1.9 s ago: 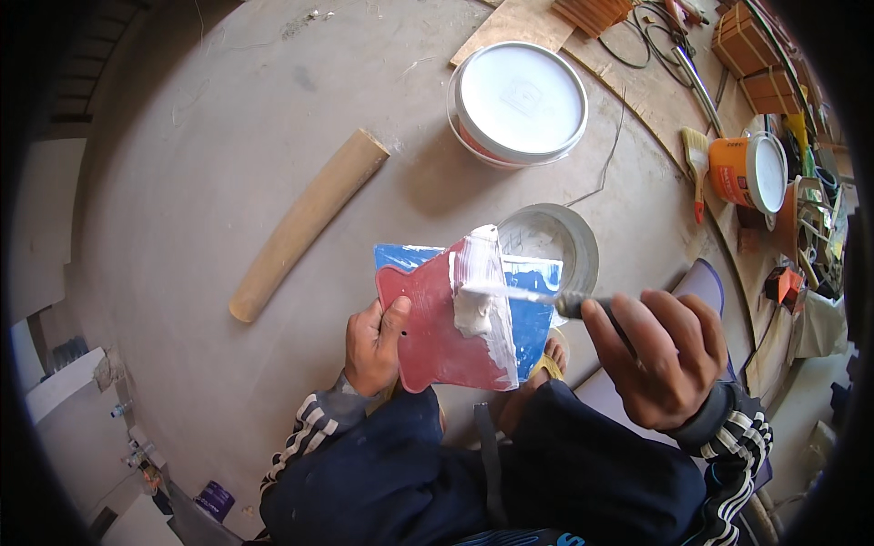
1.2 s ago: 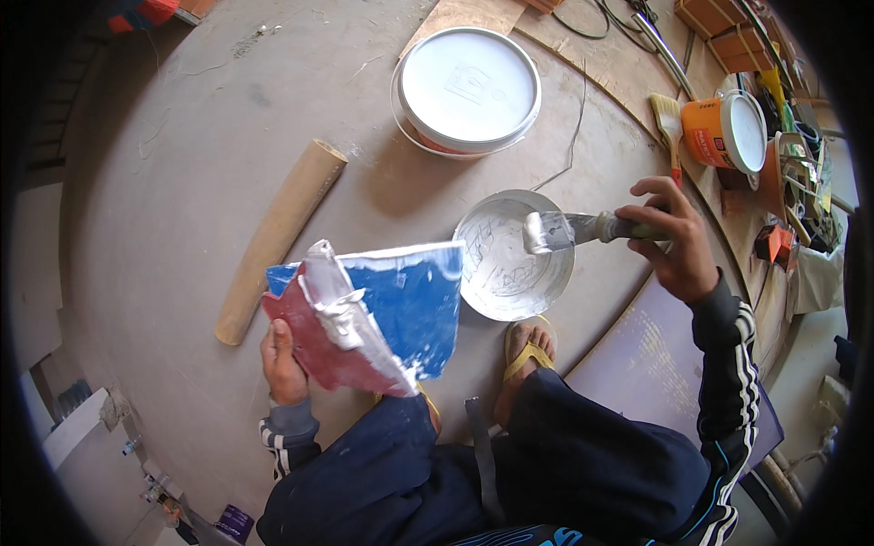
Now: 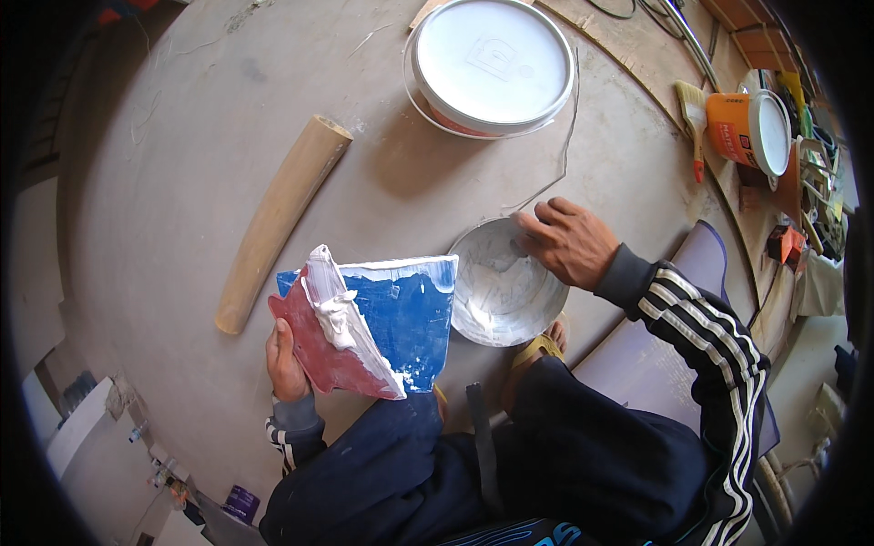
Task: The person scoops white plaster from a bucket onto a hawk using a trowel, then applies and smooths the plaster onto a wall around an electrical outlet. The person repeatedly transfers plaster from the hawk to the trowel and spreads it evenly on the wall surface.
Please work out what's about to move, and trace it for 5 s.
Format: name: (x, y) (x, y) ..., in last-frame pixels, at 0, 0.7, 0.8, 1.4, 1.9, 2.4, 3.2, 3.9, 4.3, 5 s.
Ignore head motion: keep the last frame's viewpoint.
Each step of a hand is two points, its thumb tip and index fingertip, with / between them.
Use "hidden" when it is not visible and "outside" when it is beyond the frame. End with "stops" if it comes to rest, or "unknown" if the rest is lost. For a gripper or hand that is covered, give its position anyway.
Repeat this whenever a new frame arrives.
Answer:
red plastic scraper (hawk): (329, 334) (327, 332) (325, 331) (335, 306) (404, 302) (425, 281) (415, 314) (409, 306) (407, 311) (317, 330)
blue plastic scraper: (386, 317) (384, 313) (381, 309) (382, 276) (451, 280) (479, 275) (464, 274) (466, 264) (463, 264) (349, 267)
metal putty knife with green-black handle: (519, 247) (491, 307) (486, 308) (541, 318) (485, 282) (492, 304) (516, 296) (529, 303) (547, 289) (609, 277)
left hand: (276, 320)/(302, 304) (276, 322)/(293, 296) (274, 322)/(289, 295) (279, 312)/(302, 294) (346, 299)/(375, 296) (361, 269)/(386, 274) (349, 299)/(376, 294) (341, 302)/(374, 296) (345, 304)/(373, 286) (260, 340)/(274, 307)
right hand: (541, 255)/(537, 245) (512, 314)/(503, 298) (512, 315)/(500, 300) (585, 320)/(563, 303) (565, 302)/(519, 289) (541, 323)/(485, 327) (579, 319)/(520, 315) (590, 318)/(540, 318) (598, 305)/(563, 302) (623, 318)/(631, 292)

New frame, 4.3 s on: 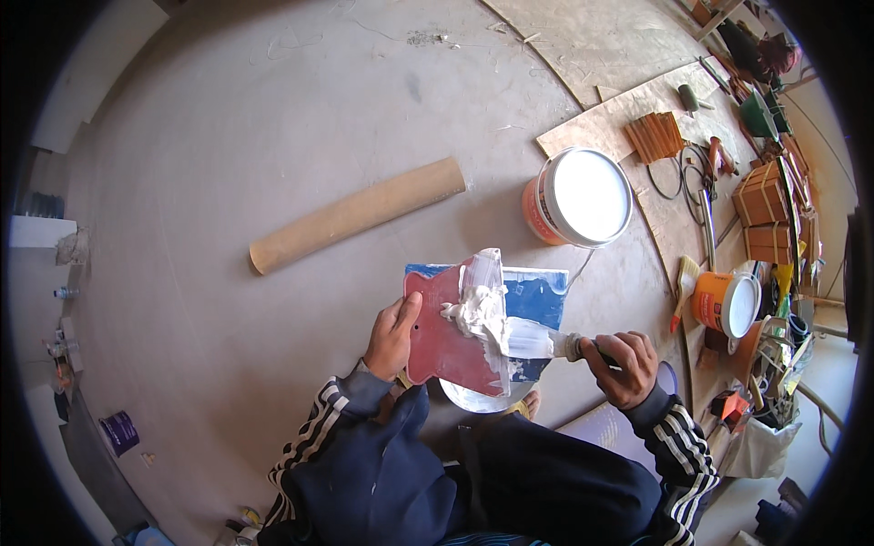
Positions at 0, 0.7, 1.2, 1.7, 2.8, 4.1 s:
red plastic scraper (hawk): (457, 325) (374, 305) (362, 303) (392, 302) (475, 147) hidden
blue plastic scraper: (516, 308) (429, 273) (415, 275) (451, 279) (715, 122) hidden
metal putty knife with green-black handle: (564, 345) (599, 358) (520, 382) stops
left hand: (417, 295)/(437, 297) (328, 282)/(346, 267) (314, 284)/(336, 270) (343, 277)/(368, 273) (267, 38)/(378, 55) unknown
right hand: (599, 360)/(586, 342) (604, 384)/(617, 362) (531, 388)/(545, 374) (539, 353)/(546, 349) (768, 414)/(749, 276) unknown

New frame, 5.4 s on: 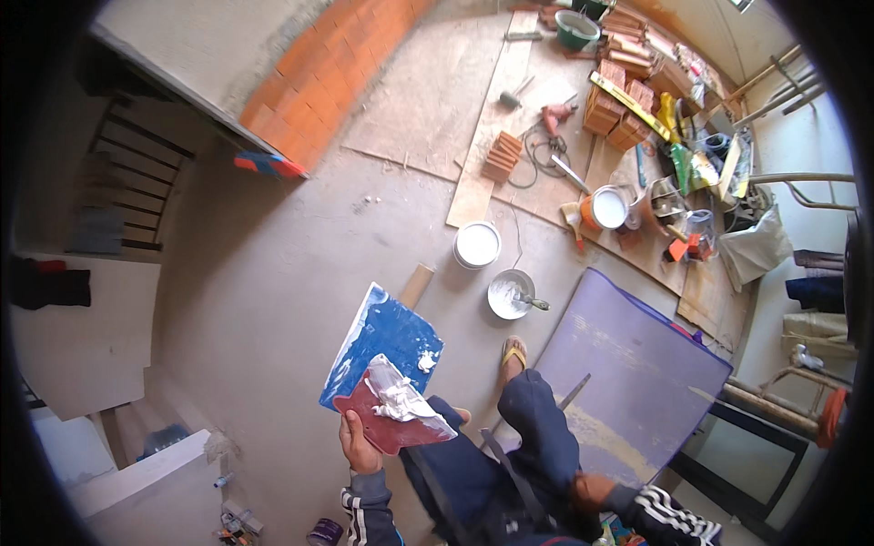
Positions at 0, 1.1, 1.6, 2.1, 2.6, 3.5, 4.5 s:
red plastic scraper (hawk): (392, 409) (349, 399) (350, 400) (343, 399) stops
blue plastic scraper: (384, 349) (358, 363) (358, 363) (355, 364) (360, 369) (361, 372) (361, 364)
metal putty knife with green-black handle: (530, 300) (514, 373) (501, 385) (531, 383) (474, 388) (434, 409) (478, 382)
left hand: (347, 408)/(354, 387) (321, 392)/(331, 380) (322, 391)/(333, 382) (319, 386)/(330, 379) (323, 382)/(337, 380) (326, 379)/(339, 380) (320, 386)/(330, 378)
right hand: (562, 490)/(565, 488) (486, 403)/(487, 391) (478, 416)/(476, 401) (469, 402)/(479, 390) (427, 393)/(439, 387) (417, 405)/(426, 401) (478, 385)/(485, 382)

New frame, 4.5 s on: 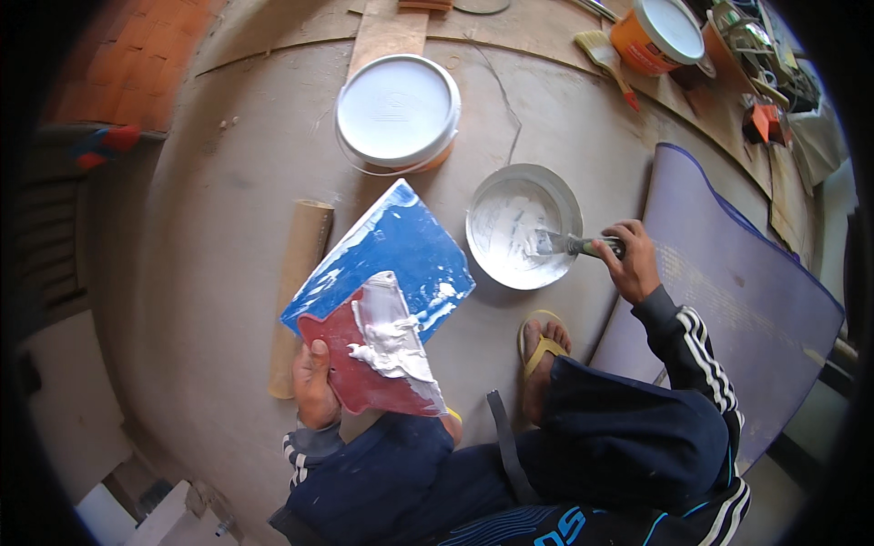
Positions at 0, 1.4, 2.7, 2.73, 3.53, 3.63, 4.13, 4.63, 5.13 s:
red plastic scraper (hawk): (369, 352) (395, 342) (348, 436) (349, 441) (285, 483) (284, 479) (296, 454) (309, 444) (370, 477)
blue plastic scraper: (382, 263) (428, 237) (339, 304) (329, 325) (238, 468) (242, 464) (256, 449) (270, 439) (248, 443)
metal putty knife with green-black handle: (574, 246) (554, 262) hidden hidden hidden hidden hidden hidden hidden
left hand: (314, 341)/(331, 317) (339, 331)/(367, 315) (350, 477)/(351, 442) (357, 482)/(356, 450) (300, 511)/(292, 491) (300, 506)/(293, 488) (314, 485)/(308, 471) (323, 469)/(316, 457) (387, 503)/(375, 488)
right hand: (600, 241)/(608, 233) (507, 258)/(484, 254) (260, 295)/(262, 269) (258, 320)/(258, 295) (238, 470)/(237, 452) (246, 464)/(245, 447) (267, 429)/(258, 428) (291, 427)/(271, 419) (264, 431)/(240, 428)

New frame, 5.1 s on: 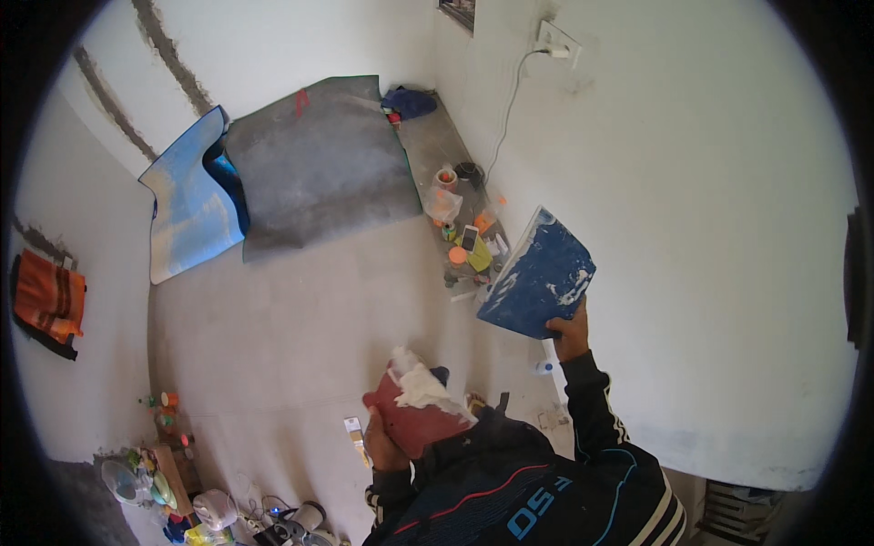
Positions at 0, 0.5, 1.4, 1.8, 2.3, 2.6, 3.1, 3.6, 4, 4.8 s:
red plastic scraper (hawk): (414, 407) (341, 338) (462, 390) (455, 365) (438, 347) (431, 339) (437, 337) (402, 298) (411, 279) (440, 241)
blue plastic scraper: (539, 277) (510, 258) (527, 456) (484, 430) (435, 411) (423, 406) (437, 430) (476, 435) (486, 414) (562, 468)
left hand: (367, 407)/(387, 390) (317, 353)/(327, 338) (441, 366)/(453, 369) (450, 329)/(456, 344) (438, 317)/(441, 332) (439, 308)/(431, 325) (436, 307)/(439, 321) (389, 268)/(401, 276) (396, 248)/(409, 256) (437, 207)/(450, 220)
right hand: (549, 324)/(561, 282) (516, 287)/(529, 266) (531, 480)/(555, 465) (489, 479)/(492, 456) (431, 461)/(440, 427) (417, 445)/(434, 419) (438, 457)/(470, 439) (460, 464)/(481, 455) (468, 439)/(480, 439) (541, 456)/(554, 496)

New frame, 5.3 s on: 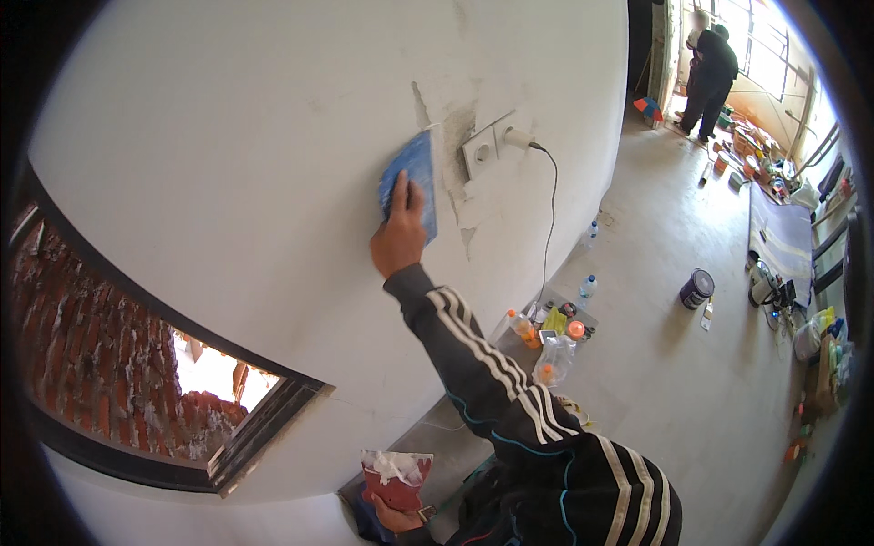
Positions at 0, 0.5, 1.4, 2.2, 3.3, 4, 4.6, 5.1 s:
red plastic scraper (hawk): (395, 479) (387, 468) (379, 471) (383, 467) (457, 430) (464, 400) (440, 410) (386, 452)
blue plastic scraper: (408, 187) (419, 174) (422, 188) (433, 123) (498, 380) (512, 370) (528, 358) (459, 139)
left hand: (368, 497)/(374, 480) (362, 485)/(369, 465) (355, 489)/(361, 468) (355, 490)/(361, 468) (415, 425)/(432, 417) (425, 392)/(441, 390) (398, 406)/(411, 398) (351, 463)/(362, 450)
right hand: (390, 225)/(403, 176) (415, 220)/(417, 168) (407, 261)/(399, 207) (442, 177)/(438, 120) (539, 371)/(499, 364) (552, 357)/(518, 361) (548, 340)/(530, 325) (463, 182)/(469, 145)

